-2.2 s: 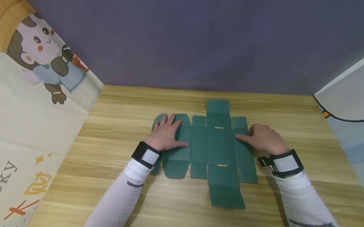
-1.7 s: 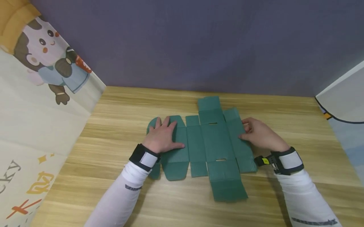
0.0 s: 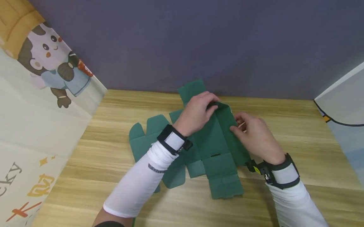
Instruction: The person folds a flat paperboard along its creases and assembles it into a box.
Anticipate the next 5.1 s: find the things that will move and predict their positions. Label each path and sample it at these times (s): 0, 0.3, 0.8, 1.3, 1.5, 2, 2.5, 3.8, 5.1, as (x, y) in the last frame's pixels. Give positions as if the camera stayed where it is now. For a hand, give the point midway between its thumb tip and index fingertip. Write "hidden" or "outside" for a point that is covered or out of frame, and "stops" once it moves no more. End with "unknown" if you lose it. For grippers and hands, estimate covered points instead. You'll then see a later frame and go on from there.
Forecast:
green paperboard box: (199, 140) (201, 142) (201, 139) (202, 140) (202, 139) (202, 138) (204, 137) (209, 137) (212, 138)
left hand: (221, 105) (223, 111) (225, 118) (215, 103) (200, 99) (187, 110) (191, 114) (194, 122) (193, 125)
right hand: (234, 124) (234, 124) (234, 124) (236, 124) (238, 124) (239, 123) (241, 122) (234, 107) (212, 119)

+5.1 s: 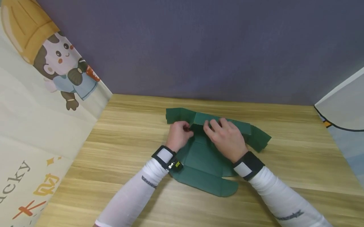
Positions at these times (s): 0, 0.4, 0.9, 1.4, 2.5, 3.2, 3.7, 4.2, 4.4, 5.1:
left hand: (193, 131) (193, 133) (183, 130) (173, 116) (188, 123) (196, 130) (199, 134) (201, 122) stops
right hand: (211, 125) (209, 132) (210, 133) (210, 132) (216, 119) (214, 121) (213, 125) (211, 127) stops

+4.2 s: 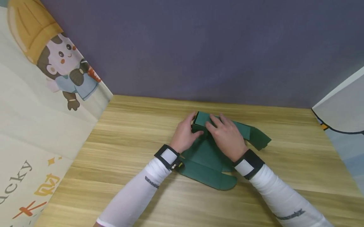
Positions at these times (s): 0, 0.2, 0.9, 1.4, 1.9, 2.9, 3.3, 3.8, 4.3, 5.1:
green paperboard box: (212, 144) (212, 144) (212, 145) (211, 145) (212, 146) (211, 141) (212, 127) (218, 121) (221, 121) (221, 122)
left hand: (202, 121) (202, 121) (199, 121) (196, 120) (198, 119) (197, 117) (185, 110) (191, 115) (197, 116) (195, 114)
right hand: (212, 127) (211, 127) (210, 128) (211, 127) (220, 123) (221, 117) (231, 123) (233, 102) (230, 100) (224, 108)

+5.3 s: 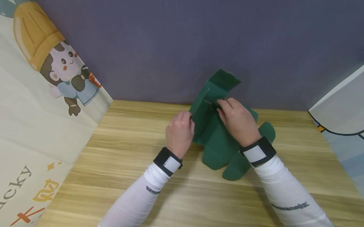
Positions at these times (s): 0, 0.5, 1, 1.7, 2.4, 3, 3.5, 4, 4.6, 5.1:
green paperboard box: (217, 125) (217, 127) (218, 129) (218, 129) (219, 128) (219, 129) (218, 132) (217, 132) (218, 133) (221, 133)
right hand: (220, 106) (208, 93) (207, 102) (205, 105) (234, 76) (223, 89) (217, 102) (213, 116) (213, 113) (214, 107)

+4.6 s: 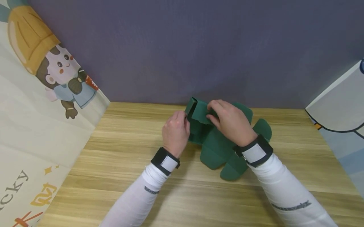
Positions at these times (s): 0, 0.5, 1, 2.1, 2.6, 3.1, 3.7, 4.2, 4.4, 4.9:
green paperboard box: (215, 132) (218, 133) (220, 135) (220, 138) (220, 133) (218, 113) (216, 105) (210, 105) (210, 110) (208, 120)
left hand: (187, 118) (191, 120) (193, 123) (202, 113) (201, 110) (191, 105) (187, 114) (191, 120) (193, 124) (189, 130)
right hand: (210, 113) (211, 107) (214, 108) (213, 113) (212, 110) (219, 103) (224, 127) (226, 123) (228, 125) (226, 133)

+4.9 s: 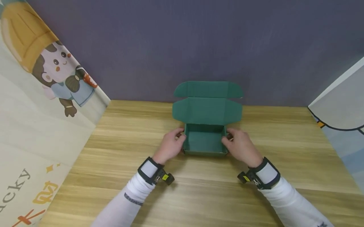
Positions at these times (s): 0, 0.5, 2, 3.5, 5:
left hand: (186, 132) (186, 133) (177, 109) (178, 110) (189, 116)
right hand: (225, 136) (223, 138) (223, 139) (232, 112) (223, 117)

